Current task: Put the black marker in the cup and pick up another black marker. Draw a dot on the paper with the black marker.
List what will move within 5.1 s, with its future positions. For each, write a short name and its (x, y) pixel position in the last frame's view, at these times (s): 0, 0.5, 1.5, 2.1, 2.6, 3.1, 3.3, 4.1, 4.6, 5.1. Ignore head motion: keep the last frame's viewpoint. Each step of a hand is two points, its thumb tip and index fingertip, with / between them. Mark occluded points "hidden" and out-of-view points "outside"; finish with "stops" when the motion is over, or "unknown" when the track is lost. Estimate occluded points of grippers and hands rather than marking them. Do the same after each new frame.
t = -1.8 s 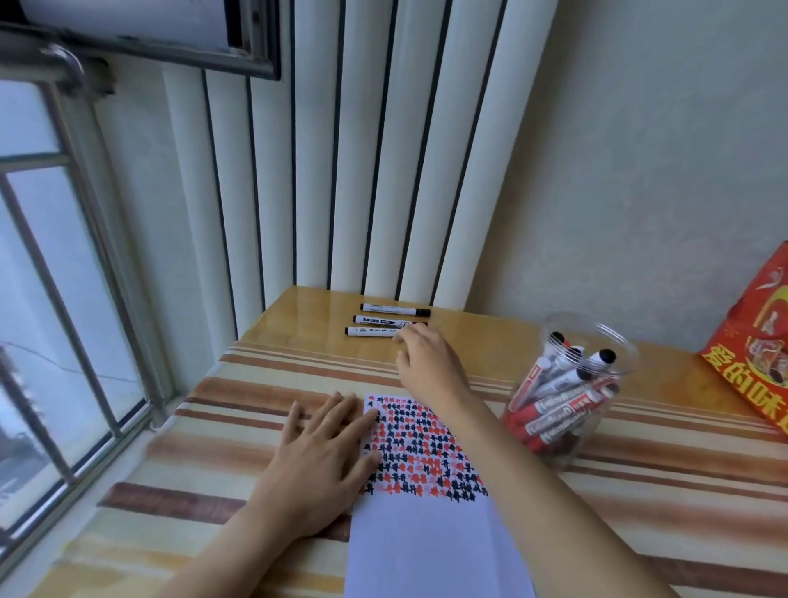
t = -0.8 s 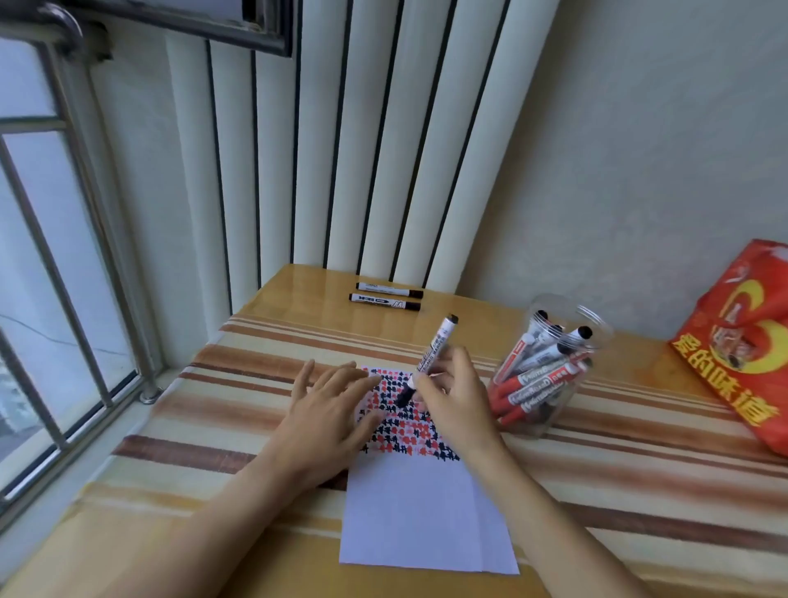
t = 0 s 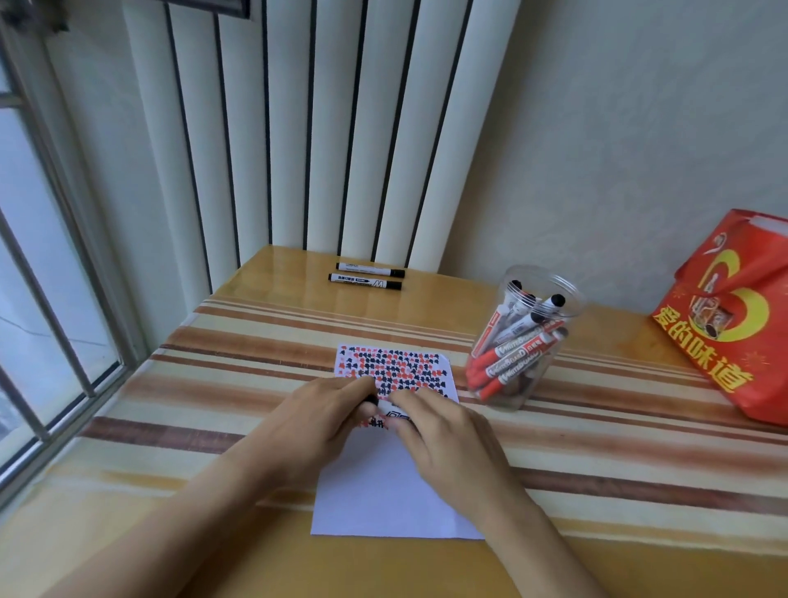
white marker with black ends: (396, 409) (436, 398) (489, 399) (492, 408) (493, 409) (490, 408) (494, 406) (483, 407) (442, 416) (412, 406)
black marker cap: (371, 399) (349, 371) (356, 384) (356, 384) (356, 384) (356, 384) (356, 384) (376, 393) (385, 403) (364, 396)
left hand: (376, 400)/(360, 414) (355, 376)/(344, 383) (354, 414)/(351, 360) (346, 404)/(348, 360) (345, 404)/(348, 360) (345, 403)/(347, 359) (345, 404)/(347, 360) (365, 401)/(375, 383) (377, 409)/(384, 393) (369, 403)/(371, 397)
right hand: (391, 418)/(392, 406) (421, 393)/(436, 406) (456, 387)/(455, 395) (454, 417)/(460, 421) (452, 419)/(457, 424) (452, 417)/(456, 422) (455, 416)/(460, 424) (452, 393)/(447, 404) (413, 404)/(427, 413) (433, 407)/(430, 407)

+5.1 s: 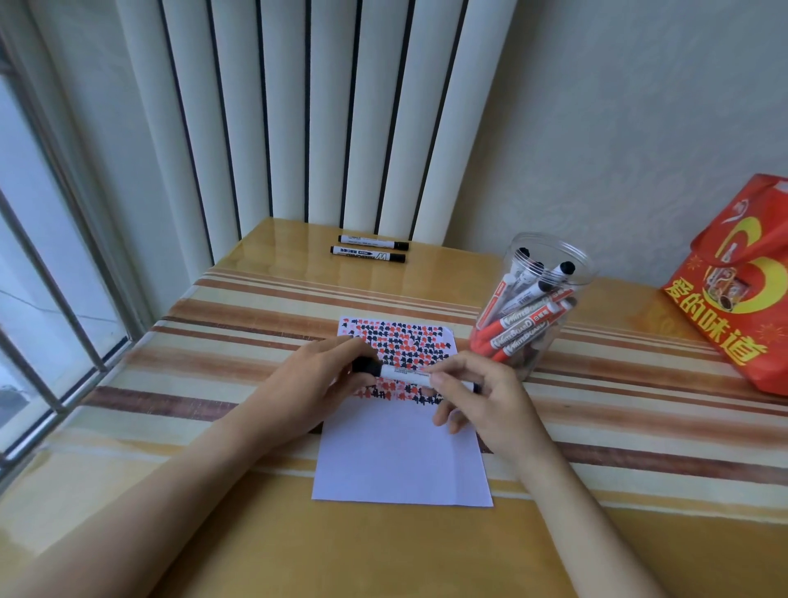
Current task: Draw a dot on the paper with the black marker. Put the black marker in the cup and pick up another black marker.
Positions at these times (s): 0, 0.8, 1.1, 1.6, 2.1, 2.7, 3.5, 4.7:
white marker with black ends: (415, 376) (418, 374) (560, 259) (535, 249) hidden hidden hidden hidden
white marker with black ends: (373, 242) (373, 242) (373, 242) (373, 242) (373, 242) (370, 250) (401, 304) (413, 395)
white marker with black ends: (368, 254) (368, 254) (368, 254) (368, 254) (368, 254) (371, 257) (380, 306) (389, 312)
black marker cap: (366, 366) (368, 373) (493, 254) hidden hidden hidden hidden hidden
black marker cap: (401, 245) (401, 245) (401, 245) (401, 245) hidden hidden (435, 336) (385, 386)
left hand: (371, 373)/(374, 368) (378, 376)/(368, 384) (341, 357)/(353, 331) (347, 371)/(357, 332) (346, 364)/(356, 327) (348, 364)/(356, 324) (353, 359)/(360, 324) (365, 382)/(369, 395)
right hand: (436, 377)/(433, 377) (434, 370)/(436, 364) (601, 252)/(600, 253) (539, 237)/(528, 252) (386, 247)/(377, 242) (372, 259)/(368, 248) (396, 310)/(402, 311) (388, 395)/(403, 395)

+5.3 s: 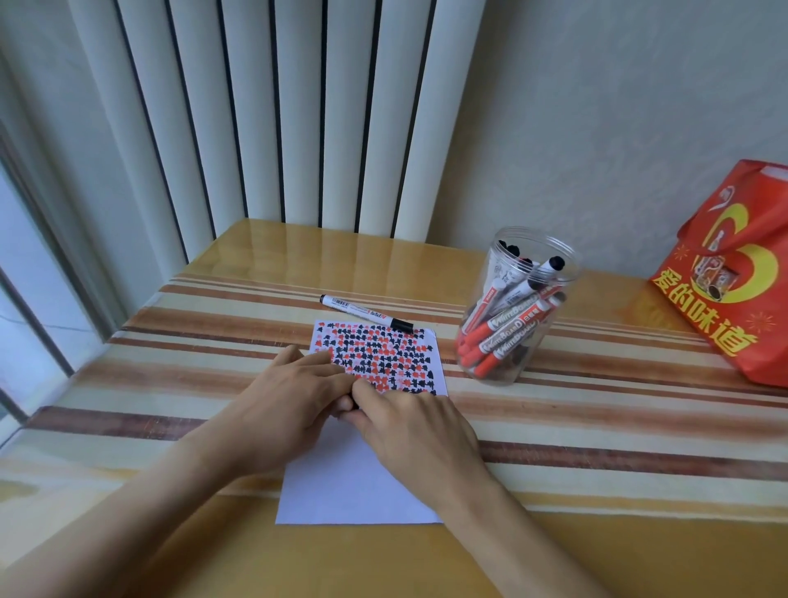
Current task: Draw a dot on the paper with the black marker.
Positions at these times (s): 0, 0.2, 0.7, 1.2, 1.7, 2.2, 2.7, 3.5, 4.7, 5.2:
white marker with black ends: (402, 389) (407, 384) (419, 372) (448, 350) (475, 358) (488, 384) (487, 383) (487, 383) (432, 390) (402, 385)
black marker cap: (348, 373) (344, 367) (335, 351) (337, 355) (337, 355) (337, 355) (337, 355) (337, 355) (359, 379) (341, 370)
left hand: (334, 393)/(333, 413) (340, 393)/(332, 415) (339, 354)/(340, 348) (320, 381)/(319, 325) (314, 392)/(318, 335) (310, 388)/(315, 339) (312, 388)/(315, 337) (310, 387)/(315, 337) (353, 383)/(360, 372) (334, 372)/(350, 360)
right hand: (345, 407)/(371, 410) (338, 411)/(367, 413) (404, 370)/(418, 384) (448, 363)/(441, 359) (440, 360)/(437, 367) (436, 392)/(453, 395) (436, 396)/(452, 399) (438, 398)/(452, 400) (414, 382)/(414, 387) (414, 386)/(402, 376)

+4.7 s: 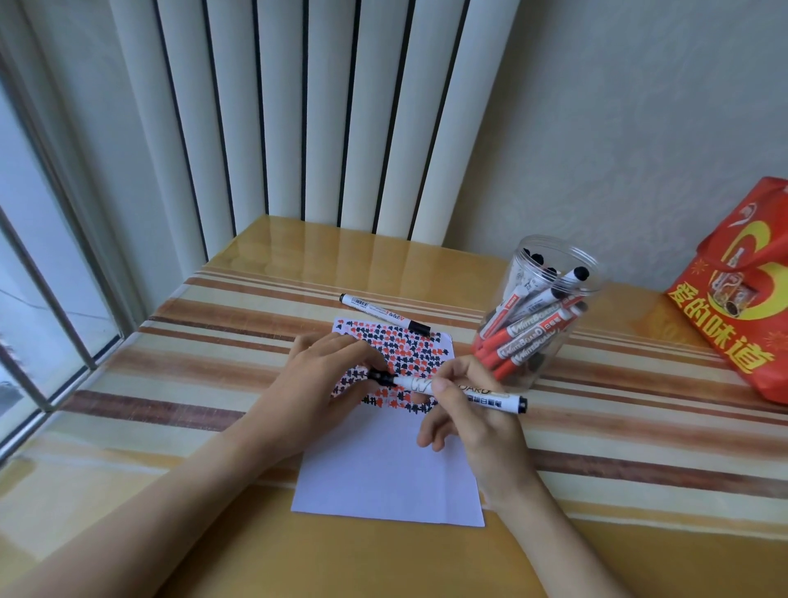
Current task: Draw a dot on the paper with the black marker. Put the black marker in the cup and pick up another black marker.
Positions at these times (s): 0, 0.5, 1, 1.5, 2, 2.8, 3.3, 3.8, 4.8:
white marker with black ends: (453, 392) (423, 386) (414, 399) (423, 377) (628, 214) hidden hidden hidden hidden
white marker with black ends: (385, 314) (385, 314) (385, 314) (385, 314) (385, 314) (379, 311) (427, 355) (409, 382) (436, 368)
black marker cap: (380, 377) (363, 368) (362, 384) (364, 379) (573, 230) hidden hidden hidden hidden
black marker cap: (420, 328) (420, 328) (420, 328) (420, 328) (420, 328) (394, 350) (374, 368) (356, 380) (362, 349)
left hand: (375, 381)/(381, 371) (356, 369)/(372, 358) (359, 378)/(354, 391) (370, 380)/(374, 378) (342, 383)/(354, 344) (339, 383)/(353, 339) (364, 377)/(371, 350) (360, 370)/(346, 391) (366, 359)/(370, 347)
right hand: (436, 384)/(435, 388) (434, 387)/(423, 377) (408, 408)/(418, 406) (447, 370)/(449, 366) (657, 205)/(658, 200) (407, 304)/(405, 301) (384, 369)/(392, 367) (435, 372)/(441, 378) (426, 365)/(432, 381)

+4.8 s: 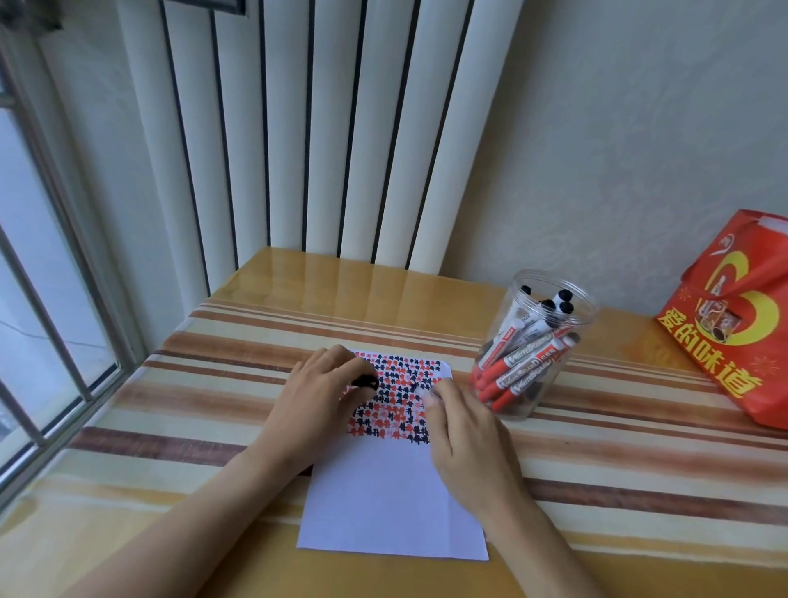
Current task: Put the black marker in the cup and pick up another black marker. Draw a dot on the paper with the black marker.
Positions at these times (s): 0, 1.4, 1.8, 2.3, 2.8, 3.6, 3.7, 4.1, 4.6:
white marker with black ends: (437, 399) (512, 419) (512, 414) (509, 415) (507, 415) (515, 414) (515, 416) (488, 426) (451, 432)
black marker cap: (364, 381) (374, 383) (374, 383) (374, 383) (374, 383) (380, 402) (381, 404) (384, 415) (386, 423)
left hand: (368, 390)/(372, 378) (341, 418)/(346, 371) (340, 419)/(346, 367) (340, 419)/(345, 369) (340, 419)/(346, 369) (379, 412)/(390, 375) (379, 409)/(385, 383) (372, 422)/(382, 400) (384, 430)/(394, 408)
right hand: (428, 397)/(434, 412) (464, 414)/(469, 416) (460, 420)/(469, 429) (461, 420)/(468, 429) (459, 420)/(467, 431) (464, 418)/(471, 428) (461, 415)/(467, 424) (456, 415)/(441, 409) (418, 430)/(423, 426)

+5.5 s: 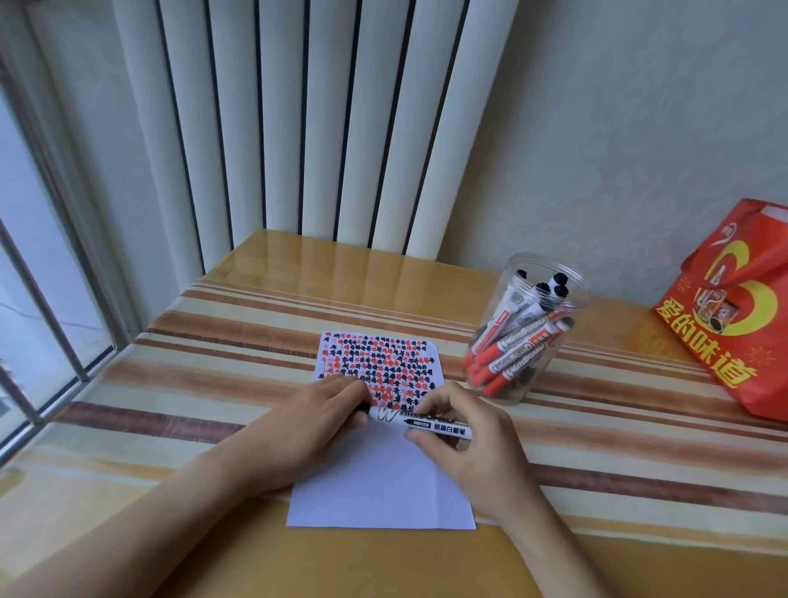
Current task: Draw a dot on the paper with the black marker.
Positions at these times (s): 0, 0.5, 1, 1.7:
white marker with black ends: (414, 422) (419, 419) (558, 292) (523, 303)
black marker cap: (364, 409) (371, 409) (480, 292) hidden
left hand: (368, 407)/(355, 419) (376, 408)/(356, 419) (343, 395)/(356, 363) (350, 408)/(357, 358)
right hand: (411, 431)/(421, 416) (417, 416)/(429, 415) (596, 278)/(597, 279) (512, 262)/(522, 301)

